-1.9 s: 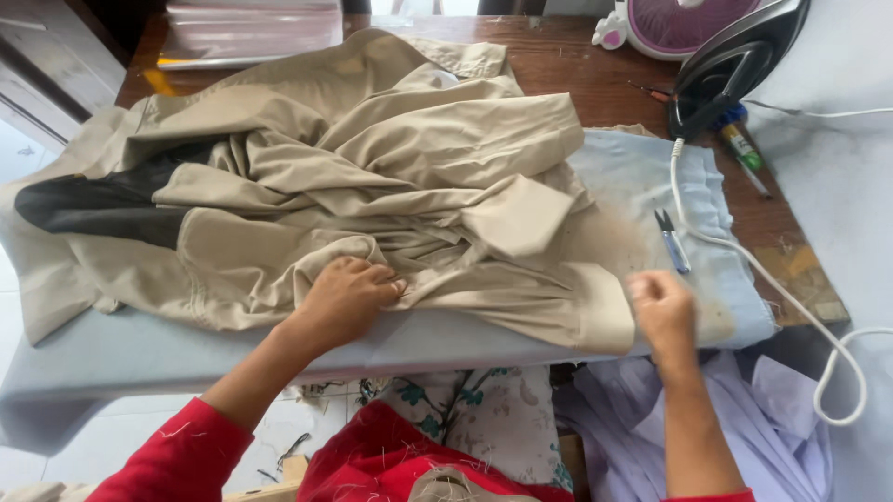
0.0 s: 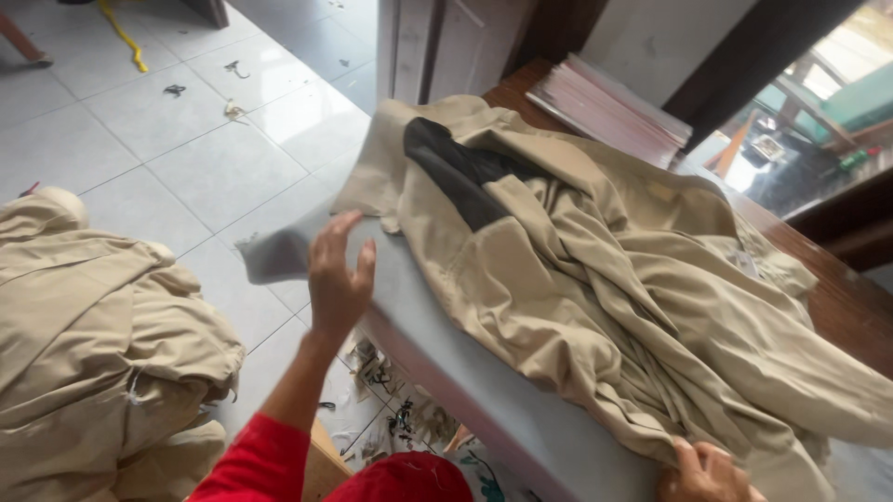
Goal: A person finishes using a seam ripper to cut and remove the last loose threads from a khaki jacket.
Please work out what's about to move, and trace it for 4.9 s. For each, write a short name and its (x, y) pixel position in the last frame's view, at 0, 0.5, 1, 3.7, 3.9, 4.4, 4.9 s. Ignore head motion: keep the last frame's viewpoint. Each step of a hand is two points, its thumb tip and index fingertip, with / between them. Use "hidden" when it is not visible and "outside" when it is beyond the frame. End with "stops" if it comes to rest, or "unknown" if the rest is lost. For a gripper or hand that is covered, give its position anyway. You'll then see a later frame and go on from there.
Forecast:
khaki jacket with dark lining: (586, 272) (603, 254) (602, 265) (611, 248) (572, 266) (535, 288) (540, 283)
left hand: (367, 252)/(358, 227) (389, 173)/(375, 172) (411, 209)/(442, 215) (411, 145)/(417, 152) (393, 185)/(393, 190) (341, 246)/(329, 252) (540, 285)/(556, 261)

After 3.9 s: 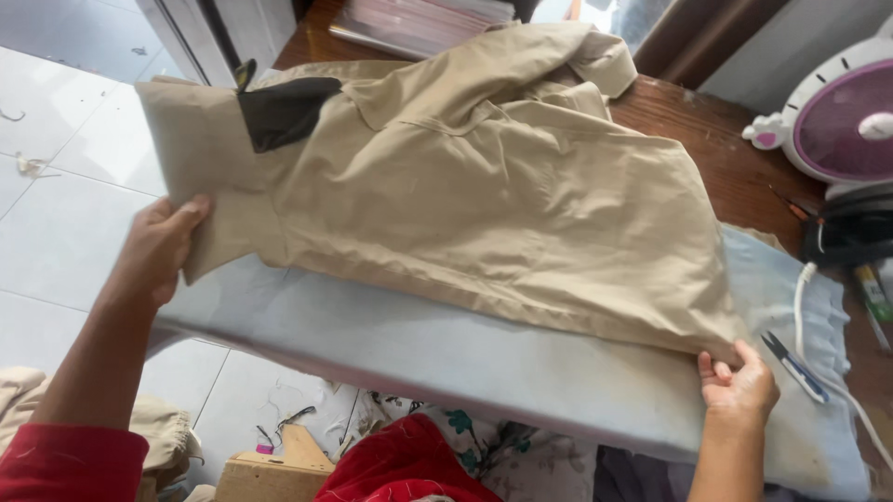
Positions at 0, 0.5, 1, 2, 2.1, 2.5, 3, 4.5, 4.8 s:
khaki jacket with dark lining: (453, 195) (429, 231) (426, 228) (461, 273) (461, 273) (464, 222) (427, 209) (462, 210) (518, 200)
left hand: (203, 209)/(212, 210) (198, 288)/(188, 300) (420, 237)/(427, 204) (356, 438)/(367, 452) (343, 414)/(354, 413) (462, 190)/(471, 167) (464, 184)/(467, 158) (475, 210)/(481, 185) (471, 210)/(484, 173)
right hand: (732, 353)/(750, 360) (771, 426)/(798, 409) (663, 306)/(689, 289) (671, 303)/(694, 286) (677, 301)/(701, 284) (678, 301)/(704, 282) (626, 246)/(620, 230) (732, 260)/(743, 256) (716, 245)/(723, 250)

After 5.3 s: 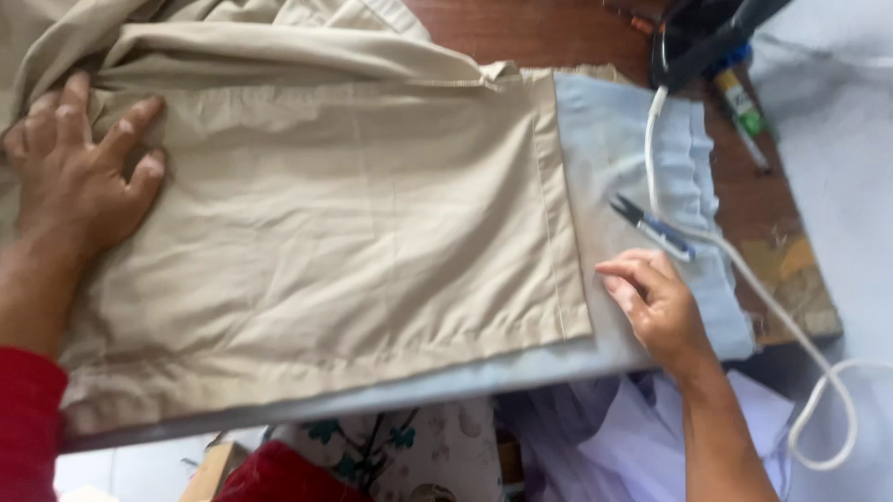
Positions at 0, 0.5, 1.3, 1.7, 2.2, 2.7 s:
khaki jacket with dark lining: (209, 188) (84, 225) (84, 225) (164, 186) (148, 194) (148, 194)
left hand: (161, 169)/(155, 109) (138, 268)/(113, 200) (152, 290)/(138, 236) (160, 287)/(144, 232) (221, 305)/(216, 262) (270, 321)/(256, 289)
right hand: (611, 289)/(602, 277) (639, 409)/(619, 453) (631, 316)/(615, 326) (568, 261)/(598, 267) (479, 260)/(489, 218) (454, 256)/(476, 208)

